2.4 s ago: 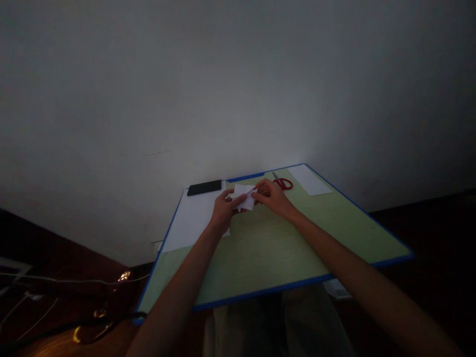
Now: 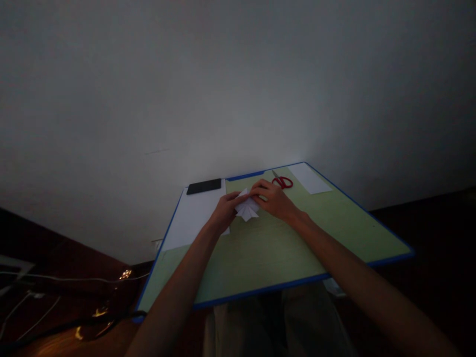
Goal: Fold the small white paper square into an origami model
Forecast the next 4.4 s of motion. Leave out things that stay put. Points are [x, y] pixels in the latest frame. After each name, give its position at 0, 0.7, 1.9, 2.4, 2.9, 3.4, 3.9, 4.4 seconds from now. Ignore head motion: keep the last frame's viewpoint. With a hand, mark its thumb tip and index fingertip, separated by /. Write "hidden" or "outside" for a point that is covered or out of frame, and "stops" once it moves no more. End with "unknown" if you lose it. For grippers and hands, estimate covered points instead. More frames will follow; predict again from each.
white folded origami paper: [246, 205] [247, 207] [251, 209] [251, 209] [250, 206] [245, 199] [244, 195] [244, 195]
left hand: [250, 196]/[250, 196] [252, 200]/[250, 196] [254, 203]/[253, 201] [252, 203]/[252, 199] [252, 205]/[249, 195] [245, 198]/[236, 185] [247, 197]/[240, 190] [248, 198]/[240, 191]

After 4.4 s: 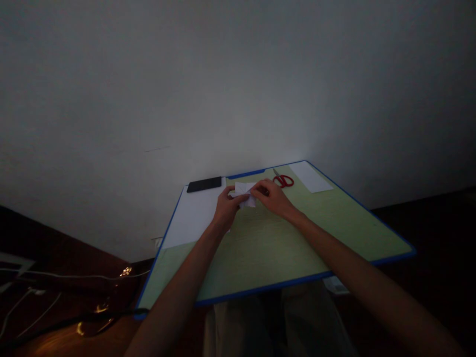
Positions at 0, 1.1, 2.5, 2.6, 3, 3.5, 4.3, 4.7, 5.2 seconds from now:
white folded origami paper: [245, 193] [246, 195] [248, 199] [247, 198] [249, 200] [251, 202] [253, 204] stops
left hand: [249, 196]/[241, 189] [249, 196]/[245, 190] [253, 196]/[248, 192] [254, 197]/[250, 192] [255, 197]/[253, 197] [253, 198]/[251, 195] stops

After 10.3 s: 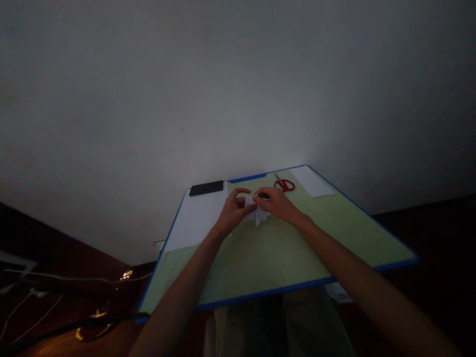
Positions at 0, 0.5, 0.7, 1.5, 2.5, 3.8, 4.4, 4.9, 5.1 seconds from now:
white folded origami paper: [257, 209] [257, 209] [252, 205] [252, 205] [246, 196] [247, 204] stops
left hand: [258, 206]/[250, 193] [257, 206]/[250, 192] [254, 203]/[247, 191] [254, 203]/[246, 189] [250, 198]/[238, 185] [251, 201]/[249, 200] [255, 204]/[254, 203] stops

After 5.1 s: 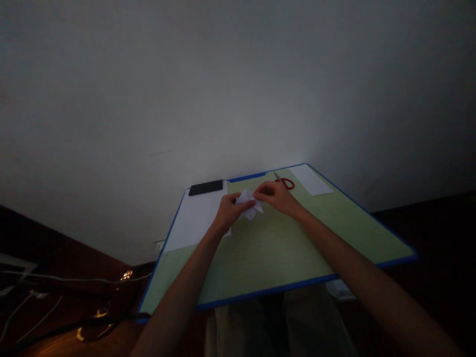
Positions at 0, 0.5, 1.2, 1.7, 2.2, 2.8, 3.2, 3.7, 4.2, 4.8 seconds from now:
left hand: [256, 202]/[252, 202] [254, 207]/[253, 201] [255, 203]/[247, 189] [253, 202]/[250, 197] [255, 205]/[251, 197] [253, 204]/[251, 200] [253, 205]/[251, 200] [252, 203]/[250, 199] [253, 206]/[251, 202] [255, 205]/[245, 210]
right hand: [254, 196]/[255, 196] [255, 194]/[256, 193] [255, 194]/[256, 195] [255, 195]/[255, 196] [255, 195]/[255, 192] [255, 194]/[255, 193] [255, 195]/[252, 191] [251, 201]/[252, 198] [252, 203]/[258, 206] [254, 201]/[255, 203]

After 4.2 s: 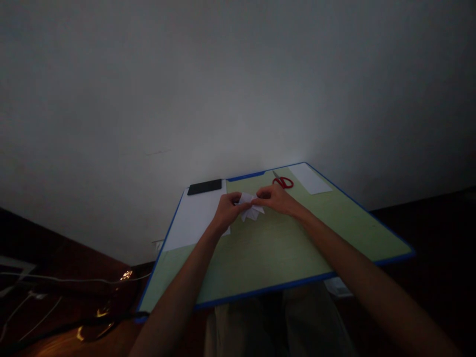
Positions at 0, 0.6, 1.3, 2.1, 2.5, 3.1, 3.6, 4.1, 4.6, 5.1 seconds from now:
left hand: [252, 205]/[250, 201] [254, 204]/[244, 209] [253, 202]/[250, 203] [255, 204]/[250, 204] [253, 203]/[249, 203] [253, 202]/[249, 202] [253, 202]/[249, 203] [244, 195]/[241, 193] [213, 195]/[208, 186] [233, 189]/[233, 192]
right hand: [251, 202]/[257, 205] [253, 200]/[254, 202] [253, 200]/[254, 202] [253, 198]/[254, 202] [253, 197]/[253, 201] [252, 196]/[253, 199] [253, 196]/[254, 202] [253, 193]/[255, 196] stops

